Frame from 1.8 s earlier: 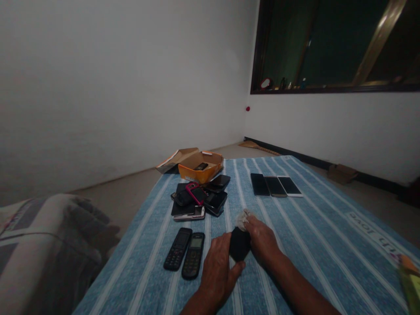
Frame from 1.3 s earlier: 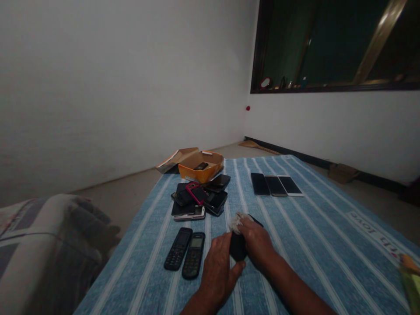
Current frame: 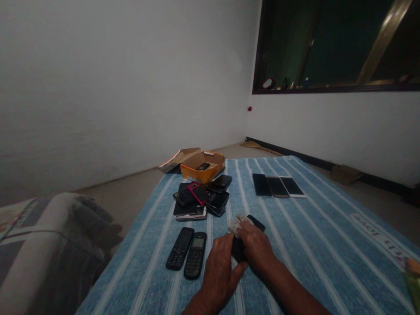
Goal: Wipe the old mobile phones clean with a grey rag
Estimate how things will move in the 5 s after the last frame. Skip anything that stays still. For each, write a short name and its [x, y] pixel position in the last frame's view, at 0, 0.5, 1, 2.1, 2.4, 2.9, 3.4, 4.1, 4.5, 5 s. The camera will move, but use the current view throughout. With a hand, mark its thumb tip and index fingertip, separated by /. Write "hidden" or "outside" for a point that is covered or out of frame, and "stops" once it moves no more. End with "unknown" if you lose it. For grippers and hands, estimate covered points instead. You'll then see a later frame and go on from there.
black smartphone with yellow-green edge: [240, 245] [241, 242] [244, 238] [244, 241] [246, 241] [251, 228] [245, 240] [251, 228] [251, 229] [253, 226]
grey rag: [235, 226] [239, 224] [242, 219] [242, 224] [248, 224] [241, 242] [252, 229] [237, 242] [231, 233] [229, 227]
left hand: [238, 262]/[237, 236] [238, 264]/[238, 237] [240, 264]/[239, 238] [237, 265]/[239, 238] [239, 265]/[240, 238] [239, 261]/[237, 237] [239, 263]/[240, 238] [237, 262]/[234, 231] [232, 257]/[228, 229] [236, 258]/[228, 229]
right hand: [244, 234]/[231, 226] [247, 233]/[233, 223] [251, 229]/[238, 221] [250, 235]/[236, 224] [258, 238]/[243, 224] [253, 261]/[236, 247] [264, 246]/[247, 231] [243, 256]/[230, 243] [227, 250]/[216, 235] [233, 237]/[225, 236]

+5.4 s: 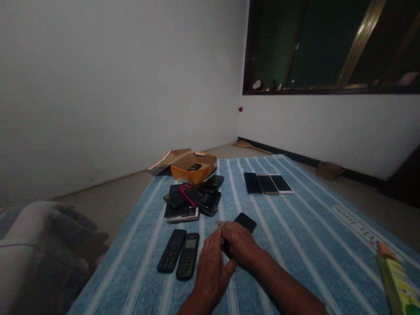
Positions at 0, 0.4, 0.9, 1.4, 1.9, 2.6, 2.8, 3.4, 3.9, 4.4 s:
black smartphone with yellow-green edge: [245, 224] [246, 223] [234, 237] [247, 224] [235, 240] [246, 227] [238, 240] [243, 232] stops
grey rag: [220, 226] [224, 224] [232, 219] [225, 226] [233, 222] [234, 240] [245, 231] [233, 249] [228, 247] [226, 240]
right hand: [224, 238]/[216, 237] [228, 233]/[220, 233] [241, 223]/[230, 221] [230, 237]/[219, 230] [243, 231]/[229, 222] [251, 254]/[234, 242] [259, 246]/[243, 233] [243, 271]/[228, 259] [231, 263]/[220, 251] [223, 257]/[211, 244]

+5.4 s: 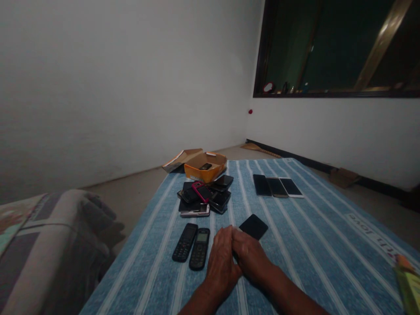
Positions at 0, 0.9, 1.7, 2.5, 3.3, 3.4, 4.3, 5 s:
black smartphone with yellow-green edge: [252, 228] [255, 227] [256, 226] [258, 224] [242, 241] [245, 238] [247, 237] [244, 239]
grey rag: hidden [234, 237] [232, 231] [232, 230] [238, 223] [244, 218] [248, 217] [243, 220]
left hand: [237, 257]/[230, 228] [239, 261]/[233, 230] [235, 263]/[234, 235] [238, 260]/[230, 234] [237, 258]/[230, 234] [237, 258]/[231, 234] [238, 260]/[234, 235] [240, 259]/[235, 235]
right hand: [228, 248]/[218, 236] [237, 238]/[229, 238] [236, 236]/[226, 236] [241, 234]/[228, 235] [248, 229]/[235, 228] [255, 227]/[241, 222] [260, 229]/[244, 220] [253, 230]/[239, 222]

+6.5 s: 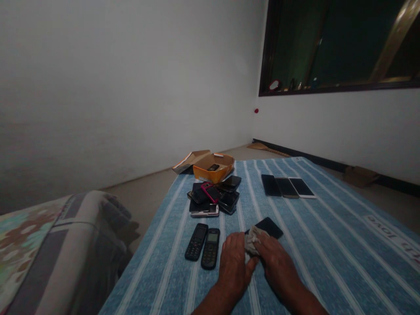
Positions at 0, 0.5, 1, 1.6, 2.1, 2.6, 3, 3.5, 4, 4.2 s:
black smartphone with yellow-green edge: [267, 228] [266, 230] [260, 237] [256, 243] [266, 229] [268, 227] [254, 244] [266, 229] [259, 237] [259, 237]
grey rag: [253, 240] [252, 244] [267, 227] [257, 231] [250, 239] [254, 238] [257, 232] [251, 241] [268, 227] [267, 227]
right hand: [267, 254]/[249, 240] [266, 258]/[249, 246] [284, 245]/[267, 230] [270, 244]/[253, 232] [262, 253]/[243, 240] [267, 252]/[249, 238] [272, 250]/[253, 235] [261, 258]/[244, 243] [282, 243]/[264, 227] [281, 242]/[264, 227]

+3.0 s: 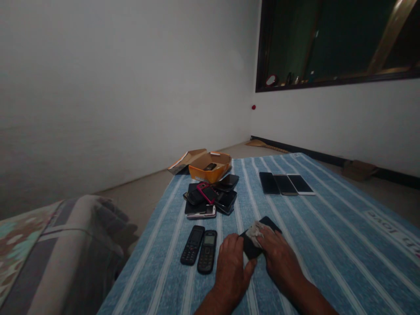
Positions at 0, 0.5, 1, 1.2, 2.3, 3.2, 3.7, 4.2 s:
black smartphone with yellow-green edge: [253, 245] [265, 230] [257, 238] [257, 238] [269, 227] [260, 236] [262, 239] [260, 243]
grey rag: [256, 233] [249, 243] [266, 226] [266, 227] [243, 231] [272, 214] [275, 215] [262, 218]
left hand: [249, 260]/[246, 240] [248, 259]/[247, 239] [248, 258]/[246, 240] [250, 257]/[245, 238] [246, 252]/[240, 229] [247, 255]/[245, 234] [248, 247]/[249, 239] [250, 250]/[254, 245]
right hand: [271, 251]/[252, 236] [260, 259]/[242, 245] [281, 243]/[263, 227] [281, 242]/[263, 227] [250, 240]/[239, 229] [279, 222]/[268, 217] [280, 221]/[270, 215] [268, 226]/[257, 222]

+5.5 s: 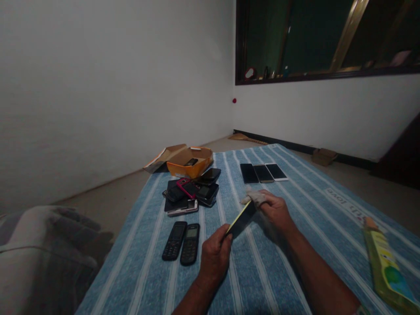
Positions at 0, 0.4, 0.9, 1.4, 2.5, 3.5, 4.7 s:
black smartphone with yellow-green edge: [241, 220] [232, 230] [230, 230] [226, 219] [231, 223] [252, 225] [235, 226]
grey rag: [254, 198] [231, 213] [227, 214] [236, 210] [241, 217] [222, 226] [257, 220]
left hand: [229, 235]/[233, 228] [230, 235]/[235, 229] [226, 229]/[232, 225] [222, 227]/[226, 219] [225, 229]/[228, 234] [219, 227]/[225, 223] [218, 224]/[223, 224]
right hand: [255, 199]/[247, 200] [239, 218]/[224, 214] [234, 219]/[220, 215] [236, 214]/[227, 216] [250, 220]/[240, 223] [225, 230]/[218, 227] [256, 221]/[250, 222]

